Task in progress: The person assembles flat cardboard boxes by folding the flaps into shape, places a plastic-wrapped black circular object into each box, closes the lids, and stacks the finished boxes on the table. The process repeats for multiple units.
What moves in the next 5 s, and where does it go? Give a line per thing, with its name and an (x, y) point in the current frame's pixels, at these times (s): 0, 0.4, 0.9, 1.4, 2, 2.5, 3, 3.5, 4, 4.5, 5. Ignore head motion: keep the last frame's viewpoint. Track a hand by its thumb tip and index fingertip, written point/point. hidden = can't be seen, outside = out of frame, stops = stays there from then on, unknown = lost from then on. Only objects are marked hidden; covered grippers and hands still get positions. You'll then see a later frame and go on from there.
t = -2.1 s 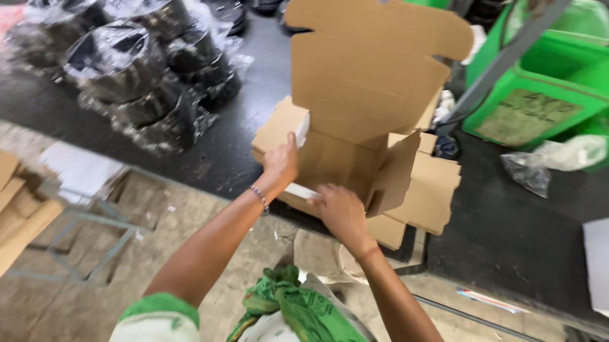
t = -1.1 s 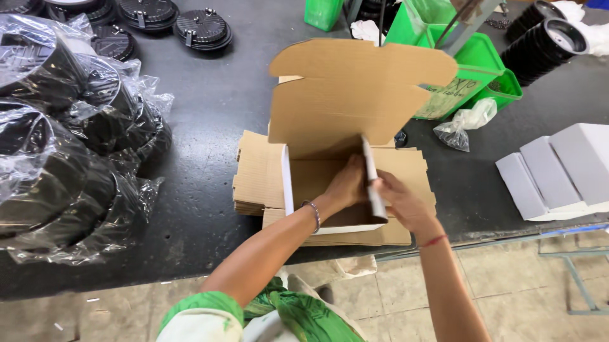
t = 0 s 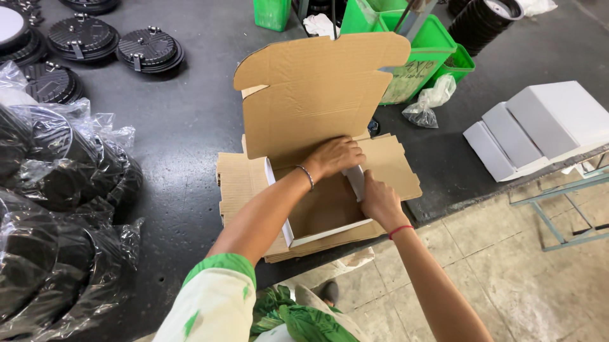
white and brown cardboard box: (319, 198) (317, 195) (323, 164) (321, 175) (321, 175) (320, 170) (321, 176) (322, 185) (330, 176) (321, 149) (323, 144)
plastic-wrapped black round housing: (17, 252) (17, 252) (17, 252) outside (323, 172) (318, 175) (318, 175) hidden hidden hidden hidden
left hand: (357, 160)/(358, 162) (355, 162)/(358, 161) (199, 175)/(183, 152) outside (306, 194)/(312, 189) (259, 110)/(228, 81) (270, 168)/(270, 139) (301, 238)/(284, 197) (282, 194)/(252, 160) (273, 137)/(266, 127) (274, 92)/(263, 120)
right hand: (365, 200)/(370, 181) (364, 198)/(366, 182) (321, 158)/(330, 133) (222, 256)/(218, 247) (407, 200)/(402, 198) (361, 100)/(371, 87) (376, 143)/(363, 123) (375, 211)/(357, 170) (380, 177)/(371, 146) (382, 121)/(375, 107) (377, 98)/(373, 90)

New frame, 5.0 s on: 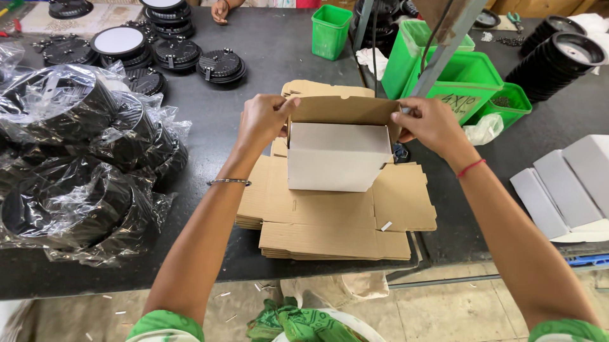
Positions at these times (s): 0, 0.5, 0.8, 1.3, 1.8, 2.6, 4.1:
white and brown cardboard box: (338, 152) (338, 151) (338, 151) (338, 155) (338, 155) (332, 156) outside
left hand: (298, 98)/(286, 121) (299, 98)/(291, 115) (298, 113)/(294, 110) (300, 159)/(296, 130) (287, 153)/(290, 138) (297, 179)/(272, 122) (604, 211)/outside
right hand: (395, 116)/(396, 109) (394, 122)/(396, 107) (396, 134)/(397, 117) (389, 162)/(396, 135) (388, 159)/(390, 147) (392, 209)/(396, 199) outside

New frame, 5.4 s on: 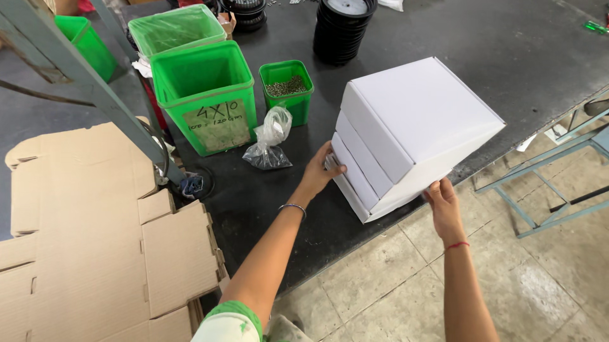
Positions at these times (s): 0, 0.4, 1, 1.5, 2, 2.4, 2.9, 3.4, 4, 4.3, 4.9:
white and brown cardboard box: (421, 119) (428, 117) (384, 139) (296, 166) stops
white and brown cardboard box: (90, 247) (90, 247) (90, 247) (90, 247) (93, 276) (119, 256) (69, 281) (135, 253) (123, 256) (124, 263) (54, 295)
stack of three white boxes: (381, 176) (381, 174) (374, 170) (341, 180) stops
left hand: (347, 168)/(335, 140) (352, 176)/(328, 147) (380, 179)/(359, 162) outside outside (33, 321)/(53, 307) (93, 325)/(73, 291) (53, 260)/(53, 257) (96, 252)/(92, 237) (45, 228)/(61, 238) outside
right hand: (438, 180)/(432, 171) (433, 182)/(430, 175) (383, 215)/(379, 213) (231, 288)/(247, 252) (250, 246)/(257, 243) (242, 247)/(239, 240) (117, 317)/(135, 268) (184, 215)/(178, 221) (144, 236)/(149, 217) (149, 209)/(156, 210) outside

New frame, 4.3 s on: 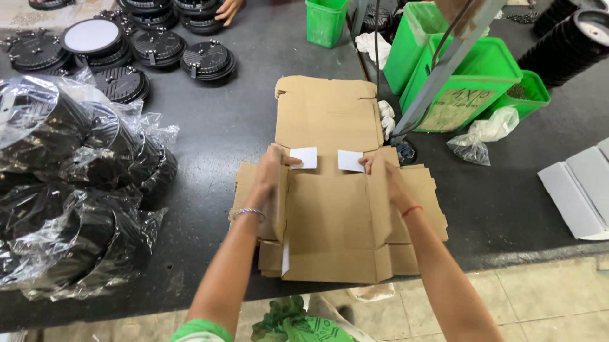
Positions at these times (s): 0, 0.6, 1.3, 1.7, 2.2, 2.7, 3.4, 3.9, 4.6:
white and brown cardboard box: (328, 195) (328, 195) (329, 193) (330, 185) (324, 169) (326, 176) (331, 194) (337, 196) (339, 199)
left hand: (281, 145)/(286, 157) (320, 279)/(313, 252) (287, 255)/(287, 230) (283, 256)/(286, 234) (277, 231)/(277, 225) (258, 273)/(266, 266) (273, 144)/(291, 148) (267, 159)/(281, 163) (291, 182)/(270, 164)
right hand: (369, 159)/(363, 163) (356, 287)/(358, 271) (353, 268)/(337, 250) (347, 264)/(333, 240) (336, 257)/(326, 238) (357, 248)/(345, 230) (364, 256)/(347, 242) (350, 256)/(326, 232) (328, 256)/(312, 244)

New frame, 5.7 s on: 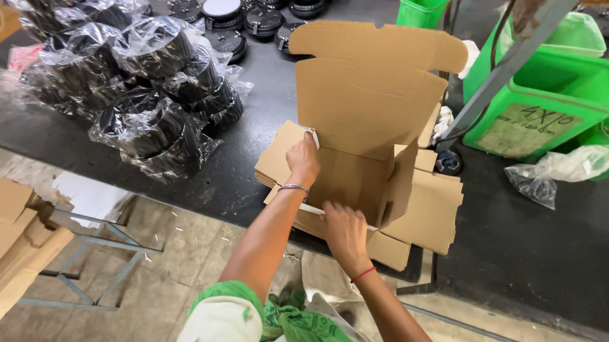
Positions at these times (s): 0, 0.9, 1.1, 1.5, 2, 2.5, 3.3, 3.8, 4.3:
white and brown cardboard box: (352, 176) (350, 176) (350, 176) (349, 176) (356, 179) (361, 182) (361, 184) (362, 164) (313, 150)
left hand: (309, 156)/(306, 139) (301, 182)/(295, 150) (304, 185)/(296, 153) (382, 209)/(386, 149) (396, 214)/(400, 174) (373, 186)/(381, 173) (414, 181)/(419, 181) (381, 162)/(393, 144) (107, 133)/(84, 127)
right hand: (323, 216)/(328, 215) (321, 215)/(326, 210) (321, 214)/(326, 211) (428, 198)/(427, 196) (418, 189)/(408, 180) (380, 207)/(408, 197) (403, 219)/(419, 201) (390, 187)/(416, 166) (184, 144)/(173, 125)

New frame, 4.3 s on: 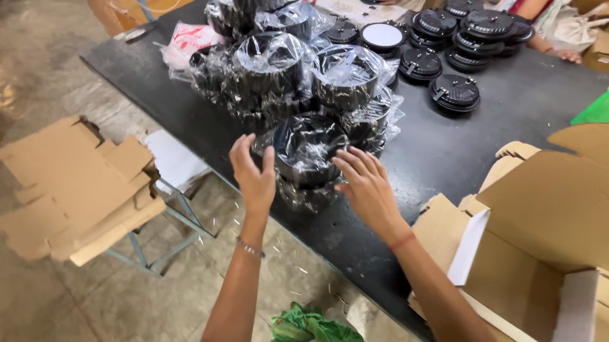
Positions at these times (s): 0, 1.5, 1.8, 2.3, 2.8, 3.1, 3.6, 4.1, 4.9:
white and brown cardboard box: (523, 266) (519, 272) (530, 275) (520, 293) (518, 284) (562, 255) (564, 247) (570, 243) (576, 247)
plastic-wrapped black round housing: (306, 147) (519, 273) (519, 273) hidden hidden hidden hidden hidden hidden
left hand: (270, 147)/(252, 135) (520, 164)/(508, 156) (513, 198)/(522, 161) (444, 263)/(448, 252) (445, 290)/(457, 255) (501, 217)/(500, 176) (528, 182)/(516, 178) (562, 159)/(526, 168) (564, 166)/(535, 171)
right hand: (341, 185)/(339, 163) outside outside outside/(563, 314) outside/(559, 330) outside outside outside outside

